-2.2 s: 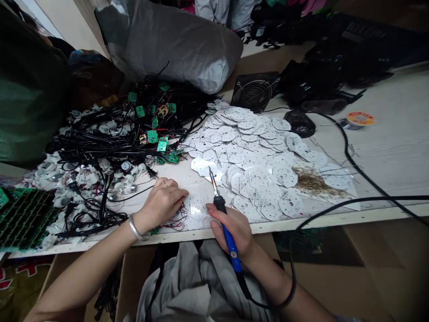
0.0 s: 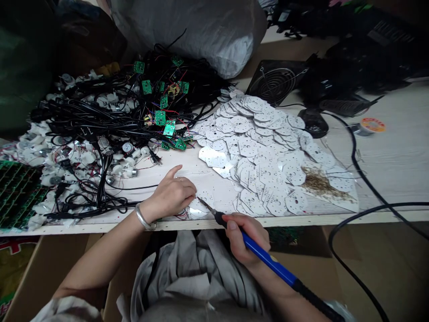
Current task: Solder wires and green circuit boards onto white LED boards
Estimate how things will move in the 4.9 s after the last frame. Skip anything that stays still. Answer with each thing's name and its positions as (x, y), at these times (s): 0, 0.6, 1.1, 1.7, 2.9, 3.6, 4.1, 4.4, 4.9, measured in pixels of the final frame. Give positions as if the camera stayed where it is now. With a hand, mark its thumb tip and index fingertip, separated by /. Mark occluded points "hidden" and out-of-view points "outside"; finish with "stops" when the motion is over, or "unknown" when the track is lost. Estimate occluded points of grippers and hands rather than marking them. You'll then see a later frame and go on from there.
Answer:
blue soldering iron: (249, 243) (246, 246) (248, 247) (408, 275) (395, 243) (240, 231) (264, 240) stops
left hand: (194, 195)/(193, 199) (194, 195)/(193, 201) (194, 195)/(193, 200) (193, 198)/(194, 199) (197, 203)/(203, 205) (200, 190)/(200, 195) (198, 192)/(198, 197) stops
right hand: (230, 220)/(223, 220) (226, 222)/(220, 222) (230, 221)/(224, 222) (389, 231)/(362, 224) (381, 208)/(364, 204) (223, 212)/(221, 203) (242, 216)/(232, 215) (239, 214)/(228, 214) (240, 213)/(228, 213)

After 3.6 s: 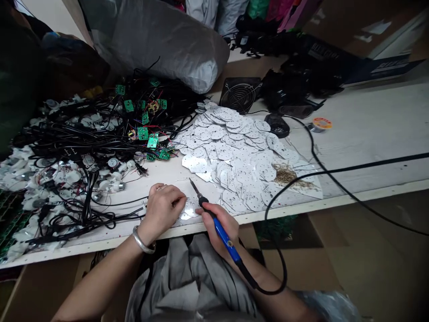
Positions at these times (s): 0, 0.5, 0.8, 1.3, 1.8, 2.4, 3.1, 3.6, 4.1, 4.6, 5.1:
blue soldering iron: (220, 229) (242, 235) (239, 234) (241, 234) (242, 233) (217, 225) (218, 225) (219, 227) (227, 227) (249, 232) (252, 238)
left hand: (184, 196)/(185, 201) (183, 198)/(184, 203) (182, 199)/(183, 204) (182, 199)/(183, 204) (182, 199)/(183, 204) (182, 200)/(182, 203) (128, 183)/(129, 187) (146, 177)/(147, 182) (155, 175)/(155, 177) (191, 206)/(193, 210) (188, 202)/(190, 206)
right hand: (204, 213)/(202, 206) (222, 215)/(214, 216) (218, 213)/(211, 216) (220, 212)/(211, 215) (223, 214)/(216, 212) (206, 215)/(202, 207) (205, 217)/(205, 208) (208, 217)/(206, 209) (216, 212)/(214, 206) (233, 215)/(231, 207) (232, 220)/(224, 220)

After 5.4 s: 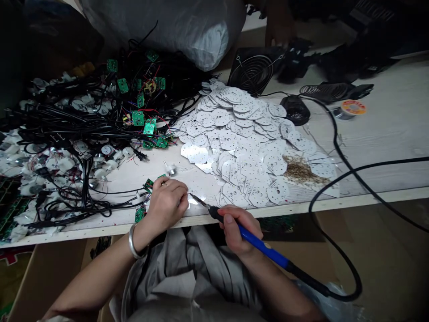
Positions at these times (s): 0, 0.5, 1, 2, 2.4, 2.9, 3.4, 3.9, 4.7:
blue soldering iron: (245, 234) (243, 233) (245, 231) (243, 231) (243, 231) (241, 232) (241, 226) (244, 229) (214, 219)
left hand: (185, 193)/(187, 198) (184, 193)/(186, 198) (184, 194)/(187, 198) (184, 195)/(186, 197) (185, 195)/(185, 197) (174, 195)/(175, 198) (181, 178)/(184, 173) (190, 174)/(194, 161) (157, 177)/(169, 170)

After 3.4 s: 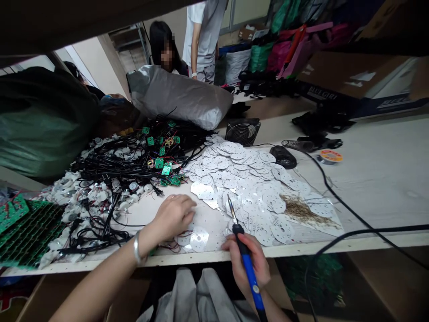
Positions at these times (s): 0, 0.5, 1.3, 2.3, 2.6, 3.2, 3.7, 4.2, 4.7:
blue soldering iron: (247, 261) (249, 262) (221, 252) (213, 239) (211, 233) (209, 237) (218, 236) (221, 232) (235, 256)
round white LED board: (198, 238) (198, 238) (198, 238) (205, 251) (202, 242) (195, 242) (200, 241) (203, 237) (203, 237)
left hand: (192, 211)/(195, 207) (200, 208)/(202, 197) (173, 209)/(182, 203) (197, 251)/(195, 253) (196, 251)/(196, 254) (188, 254)/(190, 263) (183, 229)/(184, 232) (189, 224)/(190, 229) (192, 232)/(194, 235)
right hand: (233, 244)/(237, 237) (235, 243)/(237, 237) (211, 235)/(207, 227) (208, 228)/(200, 217) (202, 226)/(197, 217) (205, 230)/(197, 218) (206, 233)/(201, 221) (212, 230)/(203, 219) (222, 246)/(215, 228)

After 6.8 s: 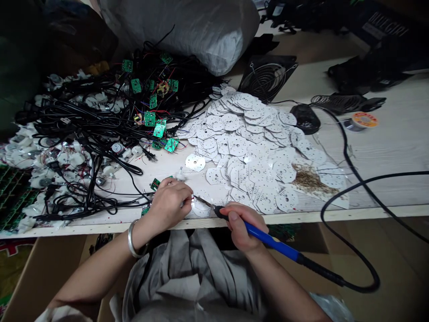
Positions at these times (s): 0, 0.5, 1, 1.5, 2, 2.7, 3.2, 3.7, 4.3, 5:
blue soldering iron: (253, 232) (256, 233) (317, 250) (399, 239) (378, 231) (378, 231) (405, 200) (389, 168) (388, 170) (390, 186)
pile of white LED boards: (249, 148) (249, 148) (249, 148) (249, 148) (249, 148) (249, 148) (249, 148) (249, 148) (249, 148) (273, 140)
left hand: (187, 198)/(189, 203) (188, 199)/(190, 203) (188, 198)/(190, 203) (190, 203)/(189, 202) (187, 200)/(184, 199) (186, 205)/(187, 202) (241, 204)/(238, 202) (334, 170)/(321, 170) (344, 181)/(336, 161) (310, 144)/(305, 135)
right hand: (231, 211)/(221, 213) (235, 212)/(223, 214) (308, 218)/(285, 210) (387, 209)/(364, 204) (374, 205)/(352, 199) (377, 207)/(354, 201) (383, 183)/(388, 171) (376, 165)/(390, 142) (385, 167)/(399, 143) (369, 174)/(380, 158)

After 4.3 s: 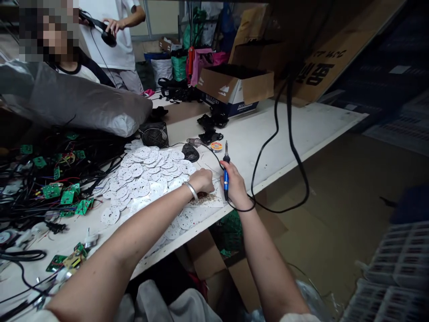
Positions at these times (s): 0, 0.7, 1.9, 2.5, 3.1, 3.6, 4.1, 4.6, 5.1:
blue soldering iron: (226, 177) (222, 188) (204, 173) (211, 187) (210, 183) (213, 186) (210, 188) stops
pile of white LED boards: (149, 182) (144, 184) (142, 187) (139, 183) (149, 193) stops
black square fan with grille: (154, 134) (154, 134) (154, 134) (154, 134) (154, 134) (154, 134) (156, 135) (163, 135) (164, 137)
left hand: (212, 191)/(208, 179) (179, 176)/(180, 169) (173, 180)/(173, 170) (181, 162)/(183, 163) (194, 143)/(194, 140) (183, 139)/(184, 133) (150, 131)/(149, 127) (155, 134)/(158, 133) (155, 132)/(158, 132)
right hand: (225, 176)/(221, 162) (213, 184)/(212, 174) (198, 173)/(195, 161) (206, 180)/(202, 172) (208, 178)/(204, 172) (207, 179)/(204, 172) (204, 183)/(201, 177) stops

